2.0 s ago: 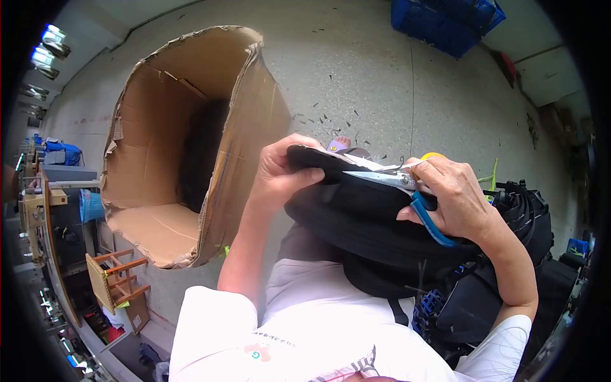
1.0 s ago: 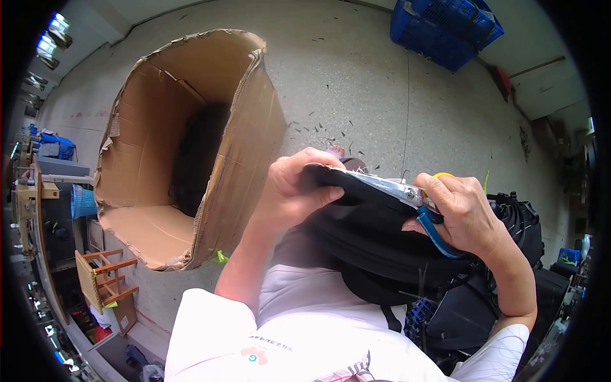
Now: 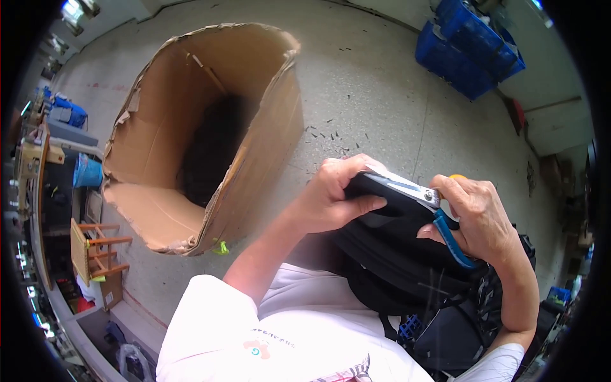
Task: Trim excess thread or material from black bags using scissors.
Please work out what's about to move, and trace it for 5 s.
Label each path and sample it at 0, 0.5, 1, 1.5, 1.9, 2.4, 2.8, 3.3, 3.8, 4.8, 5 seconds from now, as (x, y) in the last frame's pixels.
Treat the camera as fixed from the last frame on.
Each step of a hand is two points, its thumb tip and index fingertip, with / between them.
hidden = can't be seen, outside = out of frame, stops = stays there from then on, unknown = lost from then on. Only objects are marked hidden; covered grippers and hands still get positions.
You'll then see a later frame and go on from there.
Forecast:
blue and yellow scissors: (432, 199) (551, 191) (484, 320) (472, 346) (494, 332) (493, 321) (505, 317) (569, 282) (539, 255) (486, 225) (445, 246)
black bag panel with beige lining: (401, 244) (318, 147) hidden hidden hidden hidden hidden hidden hidden hidden hidden
black bag panel with beige lining: (511, 261) (511, 261) (511, 261) (511, 261) (511, 286) (512, 284) (519, 285) (443, 231) (408, 187) (365, 212) (346, 207)
left hand: (383, 205)/(386, 182) (114, 155)/(112, 141) (157, 134)/(154, 125) (307, 162)/(320, 147) (280, 187)/(280, 178) (271, 200)/(271, 190) (271, 198)/(273, 190) (548, 275)/(584, 181) (380, 180)/(387, 163) (462, 192)/(462, 179) (421, 158)/(431, 145)
right hand: (417, 235)/(439, 196) (547, 202)/(553, 178) (479, 311)/(484, 313) (481, 336)/(477, 338) (491, 328)/(492, 335) (489, 316)/(490, 327) (503, 307)/(501, 316) (535, 325)/(544, 296) (533, 268)/(526, 242) (472, 236)/(479, 219) (436, 250)/(450, 240)

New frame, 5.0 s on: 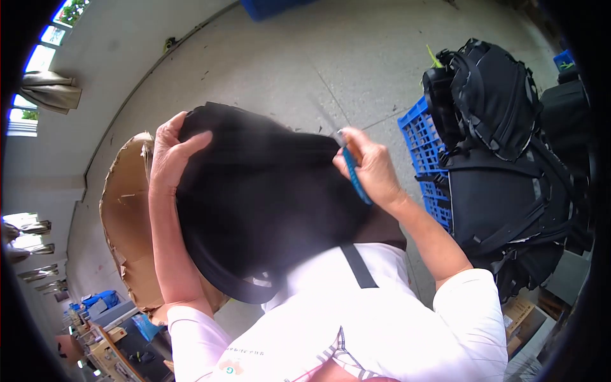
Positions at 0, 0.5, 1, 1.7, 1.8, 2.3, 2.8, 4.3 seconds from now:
blue and yellow scissors: (344, 148) (339, 136) (335, 170) (416, 199) (403, 198) (384, 206) (382, 209) (338, 211)
black bag panel with beige lining: (263, 196) (257, 216) (255, 222) (253, 221) (254, 224) (251, 231) (251, 233) (258, 244)
left hand: (208, 137)/(209, 118) (161, 168)/(165, 148) (162, 163)/(162, 153) (139, 182)/(139, 177) (137, 184)/(135, 179) (134, 192)/(133, 187) (135, 196)/(134, 190) (144, 210)/(143, 207)
right hand: (338, 160)/(343, 138) (333, 163)/(318, 134) (341, 203)/(310, 169) (397, 255)/(400, 184) (397, 252)/(397, 184) (388, 260)/(382, 199) (384, 250)/(389, 207) (341, 247)/(348, 202)

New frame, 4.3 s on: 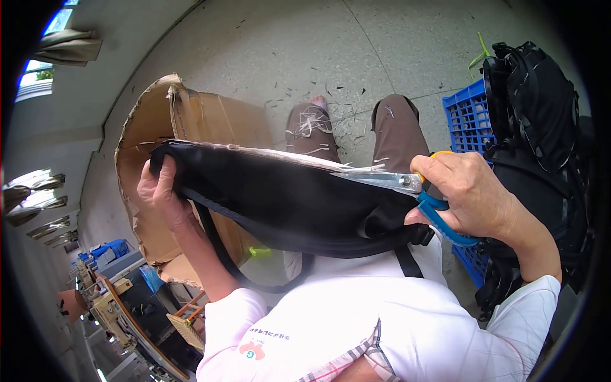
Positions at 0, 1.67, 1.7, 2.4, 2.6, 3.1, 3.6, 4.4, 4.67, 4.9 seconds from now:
blue and yellow scissors: (411, 183) (344, 170) (343, 169) (313, 161) (321, 165) (307, 164) (301, 159) (364, 91) (365, 101) (364, 101)
black bag panel with beige lining: (291, 202) (275, 206) (274, 206) (266, 205) (266, 207) (265, 209) (269, 206) (306, 187) stops
left hand: (169, 156)/(167, 152) (177, 169)/(174, 161) (177, 169)/(174, 161) (180, 168)/(178, 158) (181, 174)/(179, 163) (180, 174)/(178, 164) (188, 168)/(182, 157) (262, 100)/(256, 90) (264, 100)/(259, 91) (269, 103)/(262, 93)
right hand: (408, 224)/(422, 175) (344, 219)/(365, 166) (343, 217)/(366, 167) (309, 204)/(334, 154) (319, 212)/(343, 168) (308, 207)/(330, 166) (298, 207)/(324, 165) (358, 167)/(370, 79) (354, 162)/(372, 93) (355, 168)/(373, 95)

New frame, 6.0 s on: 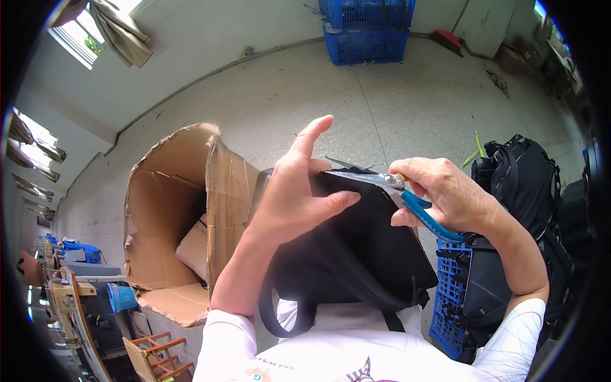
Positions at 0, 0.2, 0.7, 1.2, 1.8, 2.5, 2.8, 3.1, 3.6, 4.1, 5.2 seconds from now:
blue and yellow scissors: (393, 182) (400, 186) (392, 185) (471, 127) (457, 188) (438, 191) (426, 187) (442, 198) (432, 202) (441, 189) (426, 189)
black bag panel with beige lining: (348, 246) (350, 248) (348, 244) (338, 183) (349, 227) (351, 234) (353, 239) (353, 248) (354, 255) (352, 252) (347, 239)
left hand: (351, 202)/(329, 128) (355, 207)/(326, 128) (360, 198)/(326, 123) (252, 174)/(251, 157) (326, 191)/(316, 179) (340, 204)/(347, 183) (342, 211)/(352, 185) (340, 222)/(342, 201) (346, 233)/(344, 213) (349, 233)/(340, 212) (271, 198)/(268, 172)
right hand: (390, 225)/(398, 178) (397, 230)/(403, 185) (376, 221)/(372, 184) (440, 152)/(432, 106) (439, 231)/(453, 171) (425, 227)/(444, 187) (422, 222)/(437, 175) (438, 233)/(448, 191) (430, 246)/(438, 199) (436, 242)/(438, 186) (418, 230)/(407, 202)

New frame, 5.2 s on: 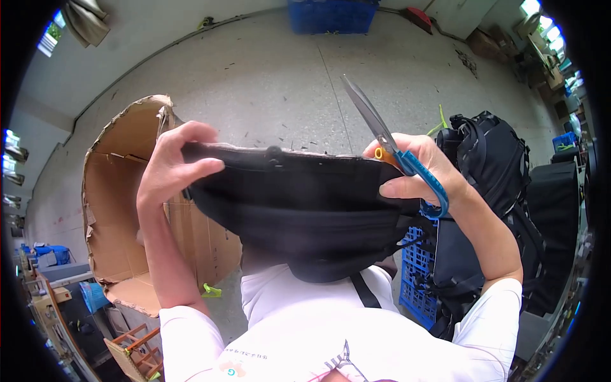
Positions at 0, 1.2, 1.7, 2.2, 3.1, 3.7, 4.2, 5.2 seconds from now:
blue and yellow scissors: (393, 151) (424, 181) (422, 175) (409, 169) (416, 174) (407, 177) (393, 170) (385, 173)
black bag panel with beige lining: (305, 208) (312, 207) (308, 205) (303, 203) (306, 205) (299, 205) (293, 208) (289, 209)
left hand: (219, 168)/(215, 139) (222, 165)/(213, 141) (218, 167)/(208, 142) (211, 161)/(205, 132) (215, 138)/(193, 123) (210, 155)/(205, 143) (203, 164)/(191, 147) (202, 175)/(191, 160)
right hand: (387, 196)/(372, 165) (418, 225)/(423, 172) (418, 214)/(426, 168) (404, 203)/(415, 162) (409, 207)/(422, 170) (398, 209)/(409, 166) (388, 207)/(396, 158) (375, 206)/(386, 162)

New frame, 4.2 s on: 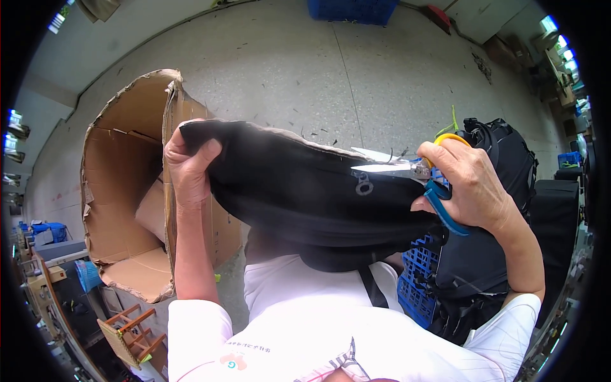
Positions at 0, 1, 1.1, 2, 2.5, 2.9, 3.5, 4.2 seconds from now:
blue and yellow scissors: (422, 170) (414, 173) (415, 173) (386, 169) (384, 170) (368, 162) (345, 154) (332, 153)
black bag panel with beige lining: (315, 199) (311, 199) (310, 199) (304, 201) (299, 199) (297, 202) stops
left hand: (221, 143)/(208, 124) (219, 155)/(207, 137) (220, 156)/(206, 139) (226, 162)/(208, 145) (225, 167)/(210, 152) (228, 168)/(212, 152) (231, 167)/(215, 147) (234, 170)/(218, 148)
right hand: (413, 207)/(427, 158) (401, 205)/(416, 161) (403, 203)/(418, 161) (378, 204)/(395, 155) (372, 207)/(391, 164) (361, 203)/(377, 156) (341, 195)/(357, 149) (322, 195)/(336, 149)

